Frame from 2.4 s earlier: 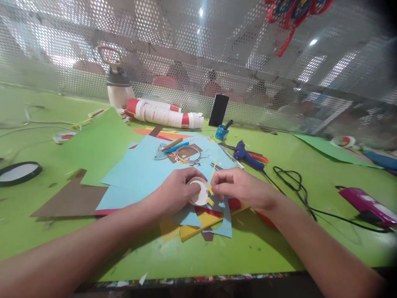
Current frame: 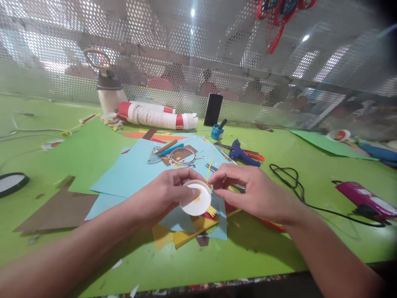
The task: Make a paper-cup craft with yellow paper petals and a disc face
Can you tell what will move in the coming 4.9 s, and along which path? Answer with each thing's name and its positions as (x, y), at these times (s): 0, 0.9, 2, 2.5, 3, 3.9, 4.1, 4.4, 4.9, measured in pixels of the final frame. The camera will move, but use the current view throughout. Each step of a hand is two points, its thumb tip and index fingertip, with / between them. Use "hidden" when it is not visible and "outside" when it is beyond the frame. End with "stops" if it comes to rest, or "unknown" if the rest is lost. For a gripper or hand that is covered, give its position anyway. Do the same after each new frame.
yellow fringed paper petal: (210, 186) (209, 180) (208, 178) (208, 178) (204, 182) (200, 185) stops
left hand: (205, 194)/(205, 187) (204, 191)/(204, 182) (203, 190)/(205, 181) (203, 194)/(205, 184) (196, 190)/(199, 179) stops
right hand: (217, 193)/(210, 190) (217, 183)/(211, 187) (217, 184)/(208, 182) (216, 180)/(212, 184) (210, 183)/(207, 187) (206, 186)/(203, 192) (207, 187)/(204, 192) (207, 188)/(205, 194) (209, 186)/(206, 186)

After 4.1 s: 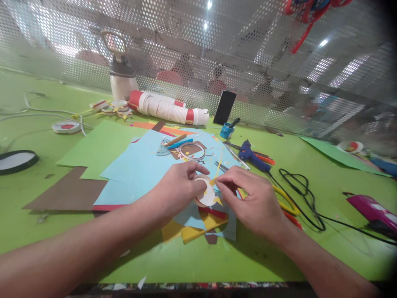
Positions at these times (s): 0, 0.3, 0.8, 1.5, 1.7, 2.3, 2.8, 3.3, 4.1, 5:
right hand: (221, 183)/(217, 189) (221, 186)/(218, 191) (224, 183)/(220, 182) (226, 184)/(220, 168) (225, 187)/(218, 168) (216, 189)/(210, 168) (214, 188)/(208, 169) (214, 188)/(208, 166) (218, 192)/(212, 167) (213, 187)/(208, 167)

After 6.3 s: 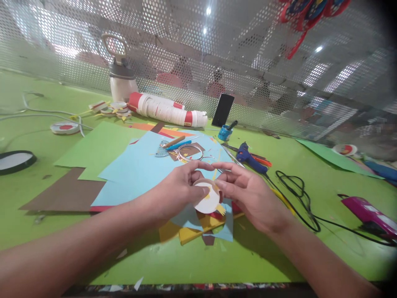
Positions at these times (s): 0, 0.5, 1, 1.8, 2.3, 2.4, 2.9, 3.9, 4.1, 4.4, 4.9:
white paper-cup disc: (207, 197) (209, 199) (207, 195) (205, 202) (210, 190) (210, 188) (209, 178) (205, 175) (202, 175) (202, 176) (198, 173)
blue hot glue gun: (248, 157) (248, 157) (248, 157) (248, 157) (248, 157) (248, 157) (248, 157) (248, 154) (246, 155) (246, 154) (259, 143)
left hand: (213, 190)/(212, 171) (217, 189)/(216, 172) (215, 187)/(214, 171) (216, 195)/(219, 173) (216, 186)/(214, 173) (214, 179)/(214, 173) (211, 183)/(210, 184) (207, 180)/(206, 175) (204, 181)/(207, 174) (203, 182)/(209, 174) (200, 178)/(204, 171)
right hand: (216, 181)/(211, 168) (220, 184)/(211, 168) (236, 164)/(223, 165) (215, 187)/(214, 180) (221, 177)/(218, 169) (222, 176)/(219, 167) (224, 172)/(221, 164) (251, 159)/(249, 154) (248, 164)/(248, 157) (247, 164)/(248, 156) (255, 155)/(255, 144)

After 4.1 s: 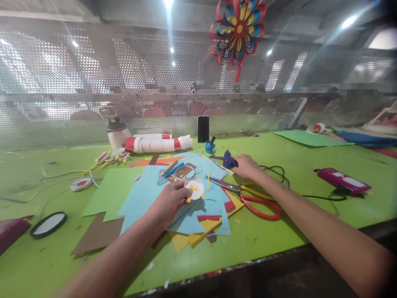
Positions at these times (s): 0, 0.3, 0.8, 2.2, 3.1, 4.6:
white paper-cup disc: (194, 190) (194, 190) (191, 189) (186, 191) stops
blue hot glue gun: (230, 161) (231, 161) (232, 151) (213, 187) (212, 187) (215, 179)
left hand: (196, 194)/(198, 188) (196, 194)/(200, 187) (194, 192)/(196, 186) (186, 194)/(188, 187) stops
right hand: (234, 168)/(233, 163) (234, 168)/(233, 162) (233, 161)/(231, 152) (214, 197)/(215, 199) (214, 195)/(215, 196) (218, 187)/(214, 182)

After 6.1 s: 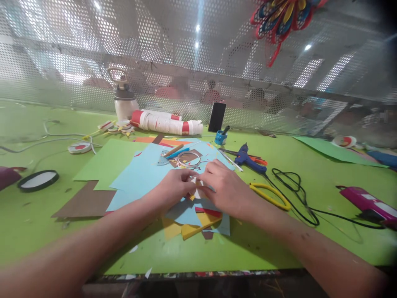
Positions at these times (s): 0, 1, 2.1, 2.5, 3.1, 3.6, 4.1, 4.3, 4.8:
white paper-cup disc: (197, 187) (197, 187) (199, 193) (197, 196) (198, 200) (199, 199) (201, 193) (201, 189) (203, 187)
yellow fringed paper petal: hidden (199, 186) (203, 175) (201, 178) (204, 182) (205, 183) (207, 180) stops
left hand: (196, 191)/(203, 183) (199, 191)/(205, 182) (202, 184)/(202, 184) (206, 179)/(201, 187) (210, 184)/(202, 192) (210, 185)/(204, 192) (205, 186)/(203, 184) (202, 186)/(200, 178) (202, 184)/(201, 177)
right hand: (201, 184)/(200, 186) (206, 185)/(204, 190) (209, 177)/(206, 182) (207, 180)/(205, 185) (208, 182)/(206, 186) (207, 183)/(206, 186) (211, 182)/(210, 185) (213, 177)/(212, 181) (211, 177)/(209, 180)

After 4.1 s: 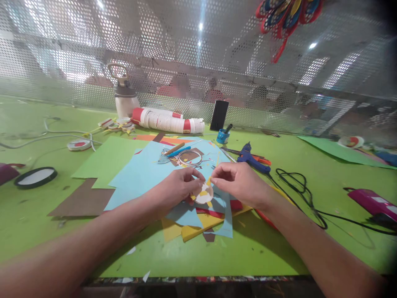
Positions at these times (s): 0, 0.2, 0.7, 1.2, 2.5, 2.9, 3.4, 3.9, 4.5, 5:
white paper-cup disc: (203, 193) (203, 188) stops
left hand: (207, 185)/(205, 183) (204, 185)/(202, 178) (204, 184)/(203, 176) (205, 183)/(203, 176) (206, 184)/(203, 177) (206, 186)/(206, 178) (206, 186)/(206, 175) stops
right hand: (214, 182)/(213, 185) (216, 177)/(214, 180) (214, 177)/(212, 180) (214, 178)/(213, 181) (213, 179)/(212, 177) (206, 178)/(212, 184) (208, 174)/(215, 183) (211, 172)/(213, 175) (213, 179)/(214, 184) (212, 181)/(213, 184)

